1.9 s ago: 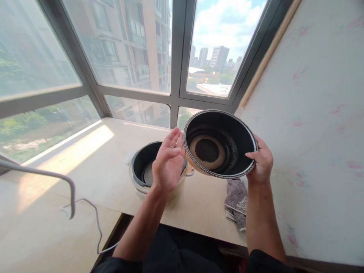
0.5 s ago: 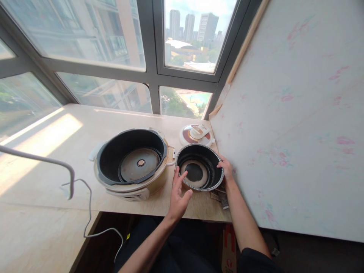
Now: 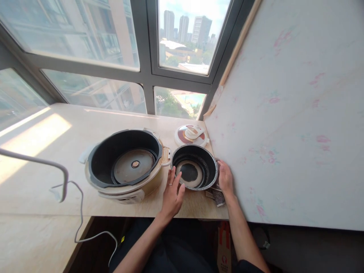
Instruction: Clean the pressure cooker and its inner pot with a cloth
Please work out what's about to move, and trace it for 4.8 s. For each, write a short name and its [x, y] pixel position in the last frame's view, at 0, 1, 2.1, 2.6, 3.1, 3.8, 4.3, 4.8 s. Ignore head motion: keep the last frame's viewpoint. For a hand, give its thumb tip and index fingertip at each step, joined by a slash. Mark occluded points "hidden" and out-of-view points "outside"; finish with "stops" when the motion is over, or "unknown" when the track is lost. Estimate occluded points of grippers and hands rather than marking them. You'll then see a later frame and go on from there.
black-lined inner pot: [194, 168] [192, 168] [163, 184] stops
gray-purple cloth: [216, 195] [217, 214] hidden [55, 169] [82, 174] [1, 205] [7, 157] [60, 145]
left hand: [183, 185]/[183, 173] [181, 184]/[182, 178] [99, 205]/[113, 197] [92, 149]/[94, 146] [92, 149]/[98, 144] [92, 149]/[97, 145] stops
right hand: [219, 166]/[215, 162] [215, 198]/[215, 187] [197, 173]/[203, 160] [133, 140]/[135, 127] [108, 162]/[108, 151] [136, 174]/[130, 184] [152, 148]/[135, 151] [122, 142]/[111, 132]

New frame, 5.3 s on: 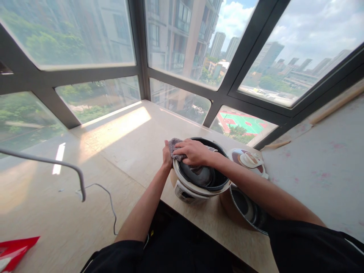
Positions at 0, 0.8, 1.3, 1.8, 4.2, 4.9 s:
gray-purple cloth: [180, 152] [177, 154] [193, 146] [223, 154] [185, 161] [202, 180]
left hand: [167, 139]/[176, 143] [174, 146]/[176, 142] [171, 144]/[177, 142] stops
right hand: [184, 159]/[175, 158] [183, 161]/[180, 162] [192, 143]/[183, 141] [216, 146]/[211, 143] [191, 190]/[179, 152] [210, 187]/[198, 186]

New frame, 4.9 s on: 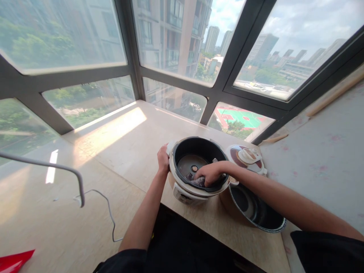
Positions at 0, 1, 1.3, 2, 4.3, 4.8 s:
gray-purple cloth: [200, 180] [187, 158] [208, 177] [184, 166] [279, 199] [233, 204]
right hand: [209, 187]/[197, 187] [193, 161]/[184, 154] [201, 169]/[202, 160] [179, 167]/[179, 158] [279, 203]/[281, 197] [237, 207]/[228, 188]

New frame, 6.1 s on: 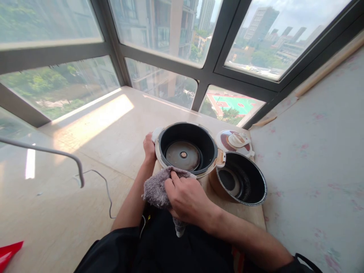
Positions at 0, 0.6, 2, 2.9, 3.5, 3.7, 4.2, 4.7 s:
gray-purple cloth: [163, 191] [183, 232] [143, 183] [212, 219] [205, 190] [199, 188] [170, 197] [137, 186]
right hand: [170, 199]/[171, 189] [186, 237]/[178, 214] [146, 191]/[149, 178] [216, 225]/[223, 212] [198, 199]/[204, 189] [188, 194]/[200, 179] [168, 200]/[179, 183] [146, 223]/[150, 177]

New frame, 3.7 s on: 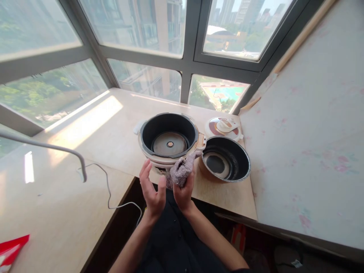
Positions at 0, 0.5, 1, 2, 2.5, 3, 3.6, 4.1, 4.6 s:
gray-purple cloth: [182, 171] [152, 181] [119, 174] [139, 163] [136, 153] [137, 146] [136, 135] [135, 166] [136, 128]
left hand: [162, 176]/[150, 163] [144, 208]/[127, 200] [143, 184]/[136, 174] [139, 171]/[135, 165] [135, 148]/[137, 154] [137, 139]/[140, 139] [133, 130]/[137, 136] [135, 168]/[135, 161] [132, 128]/[136, 128]
right hand: [172, 178]/[183, 163] [149, 183]/[162, 169] [121, 200]/[126, 163] [201, 142]/[210, 134] [194, 138]/[204, 133] [192, 136]/[203, 132] [189, 133]/[193, 126] [184, 126]/[182, 119] unknown

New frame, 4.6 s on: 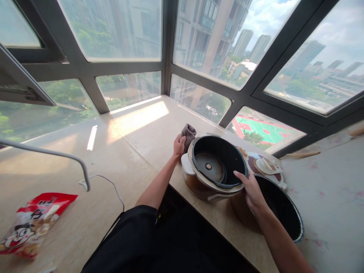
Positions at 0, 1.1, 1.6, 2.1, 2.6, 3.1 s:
gray-purple cloth: [187, 137] [184, 148] [191, 134] [187, 165] [190, 154] [194, 145]
pressure cooker body: hidden [219, 158] [220, 158] [222, 157] [229, 159] [226, 158]
left hand: [184, 137]/[186, 137] [185, 143]/[184, 145] [193, 134]/[191, 136] [189, 166]/[186, 163] [192, 151]/[191, 151] [197, 141]/[197, 143]

